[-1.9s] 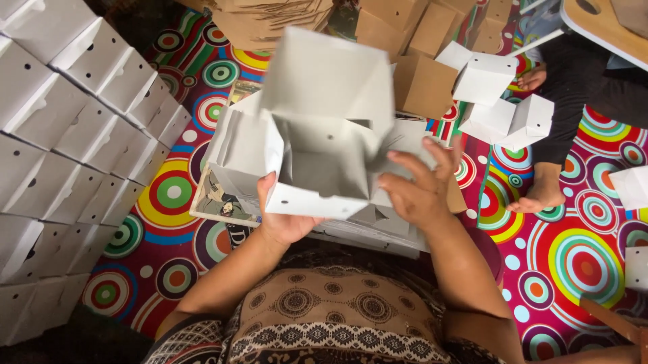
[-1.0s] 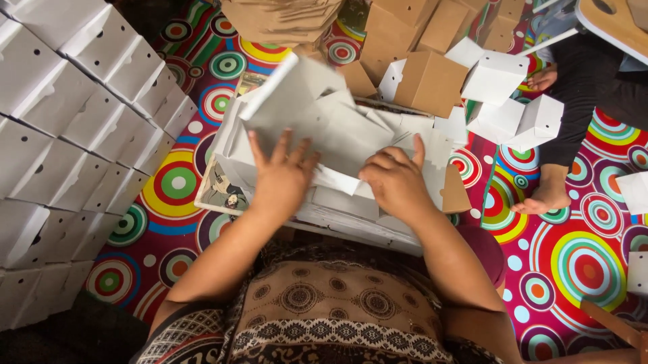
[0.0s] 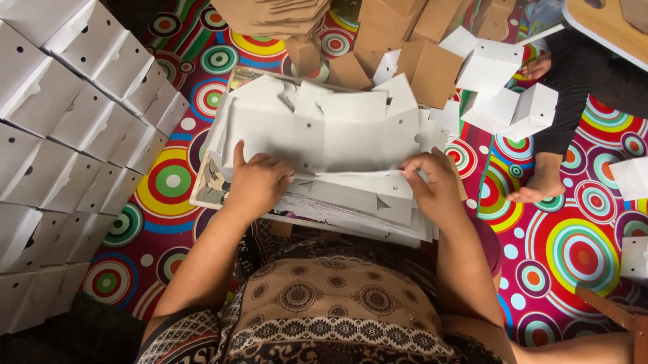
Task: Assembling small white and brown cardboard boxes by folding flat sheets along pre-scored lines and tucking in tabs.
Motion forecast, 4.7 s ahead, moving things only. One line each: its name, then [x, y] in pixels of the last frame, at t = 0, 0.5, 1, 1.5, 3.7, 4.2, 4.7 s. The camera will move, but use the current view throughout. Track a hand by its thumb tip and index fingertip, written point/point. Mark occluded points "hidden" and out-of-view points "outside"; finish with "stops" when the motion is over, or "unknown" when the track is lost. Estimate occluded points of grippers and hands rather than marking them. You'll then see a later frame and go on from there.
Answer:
white cardboard box: [326, 133] [320, 148] [328, 148] [359, 176] [357, 184] [457, 207] [569, 293]
stack of flat white box sheets: [322, 177] [328, 163] [338, 157] [371, 182] [374, 183] [467, 210] [575, 296]
left hand: [288, 178]/[287, 176] [228, 129]/[199, 106] [231, 127]/[210, 120] [264, 166]/[250, 150] unknown
right hand: [402, 171]/[405, 175] [420, 169]/[437, 158] [463, 162]/[442, 170] [461, 195]/[456, 187] [446, 239]/[443, 219] [537, 301]/[530, 282] outside

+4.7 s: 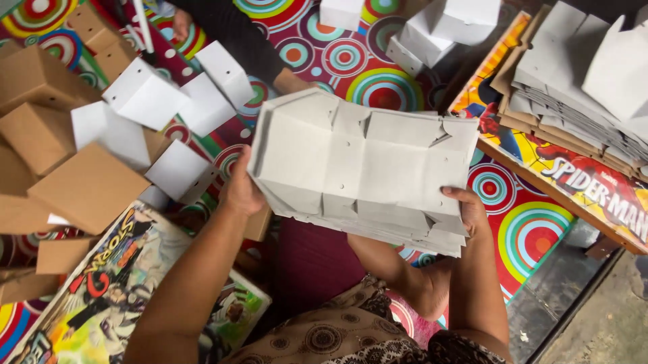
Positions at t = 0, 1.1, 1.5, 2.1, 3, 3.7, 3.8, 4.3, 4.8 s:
white cardboard box: [362, 170] [351, 132] [345, 123] [282, 169] stops
stack of flat white box sheets: [362, 174] [348, 142] [344, 134] [281, 177] stops
anime-print lap table: [137, 313] [137, 313] [137, 313] [137, 313] [137, 313] outside outside outside outside
brown cardboard box: [258, 222] [258, 222] [258, 222] [202, 246] outside [158, 286] [159, 283] [152, 285] [174, 264]
left hand: [243, 148]/[266, 145] [271, 114]/[243, 113] [284, 176]/[264, 152] outside/[92, 340] outside outside outside outside outside
right hand: [448, 198]/[447, 181] [405, 177]/[411, 167] [394, 163]/[416, 156] [220, 264]/[212, 210] outside [207, 238]/[188, 232] [211, 235]/[192, 235] [199, 235]/[175, 232] [221, 227]/[198, 219]

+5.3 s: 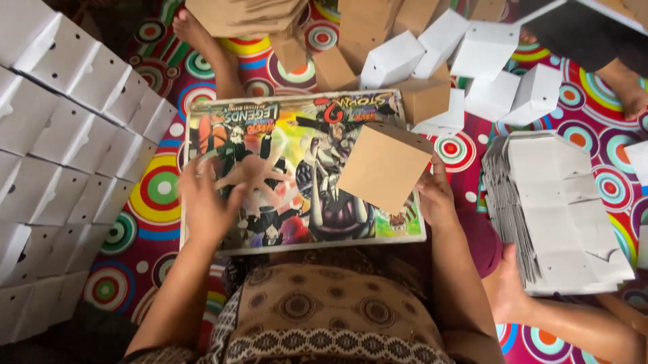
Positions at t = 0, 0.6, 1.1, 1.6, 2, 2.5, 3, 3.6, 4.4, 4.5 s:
brown cardboard box: [386, 168] [351, 163] [319, 190] [324, 197] [317, 174] [321, 168] [303, 165] [349, 164] stops
left hand: [244, 187]/[213, 159] [339, 178]/[338, 150] [321, 220]/[275, 146] [325, 238]/[297, 189] [304, 198]/[254, 144] [320, 213]/[255, 154] [342, 216]/[333, 242] [335, 207]/[344, 196] [333, 203]/[336, 202] [315, 194]/[317, 192]
right hand: [420, 186]/[430, 153] [355, 195]/[366, 160] [349, 212]/[347, 201] [375, 187]/[373, 171] [362, 185]/[369, 170] [350, 199]/[361, 182] [342, 224]/[348, 175] [393, 211]/[390, 203] [377, 209]/[373, 214] [398, 201]/[397, 202]

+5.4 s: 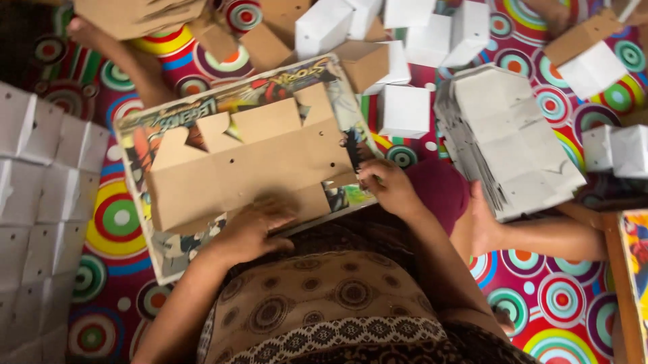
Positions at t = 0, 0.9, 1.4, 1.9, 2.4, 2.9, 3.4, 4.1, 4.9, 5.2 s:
brown cardboard box: [251, 170] [80, 240] stops
brown cardboard box: [362, 65] [358, 66] [371, 34] [268, 147] [300, 165] [285, 145] [276, 137] [241, 134] [215, 146] [182, 145]
left hand: [293, 239]/[298, 216] [278, 217]/[261, 179] [263, 188]/[247, 151] [229, 167]/[262, 154] [250, 192]/[272, 177] [212, 185]/[266, 173] [217, 187]/[268, 176] [213, 198]/[247, 163] [268, 198]/[278, 193] [223, 209]/[225, 199]
right hand: [368, 175]/[362, 173] [362, 70]/[388, 82] [400, 67]/[383, 64] [300, 183]/[306, 146] [376, 118]/[381, 112] [321, 163]/[306, 158] [316, 168]/[314, 151] [310, 172]/[303, 157] [301, 162]/[301, 151] [247, 192]/[241, 148]

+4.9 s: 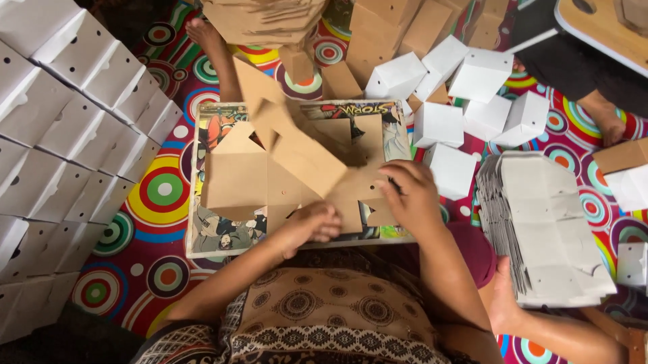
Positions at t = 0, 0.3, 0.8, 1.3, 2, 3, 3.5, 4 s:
brown cardboard box: [309, 147] [287, 138] [278, 146] [293, 150] [294, 144] [313, 162] [326, 128] [326, 128]
brown cardboard box: [340, 81] [340, 81] [340, 81] [340, 81] [340, 81] [340, 81] [337, 78] [306, 131]
left hand: [330, 205]/[335, 205] [306, 198]/[309, 191] [268, 183]/[281, 172] [304, 184]/[308, 184] [305, 174]/[306, 175] [296, 208]/[286, 165] [306, 203]/[286, 155] [270, 178]/[268, 143]
right hand: [376, 180]/[378, 171] [318, 193]/[329, 154] [359, 173]/[352, 167] [334, 195]/[334, 193] [372, 176]/[375, 180] [361, 154]/[365, 134] [337, 91]/[349, 59] [345, 106]/[331, 114]

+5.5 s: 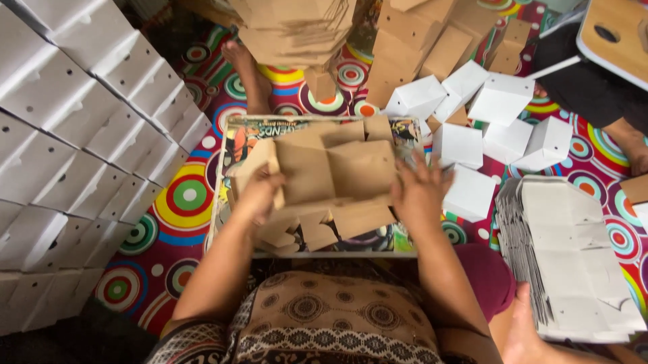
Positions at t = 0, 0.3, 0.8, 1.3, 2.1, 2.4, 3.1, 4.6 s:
left hand: [289, 180]/[288, 167] [273, 168]/[243, 138] [339, 213]/[347, 192] [341, 202]/[338, 197] [338, 222]/[336, 217] [333, 161]/[338, 149] [323, 141]/[323, 141] [318, 219]/[312, 183]
right hand: [388, 185]/[393, 166] [375, 191]/[375, 185] [372, 193]/[370, 190] [366, 200]/[361, 200] [383, 192]/[386, 188] [375, 144]/[373, 135] [388, 111]/[389, 114] [360, 198]/[364, 158]

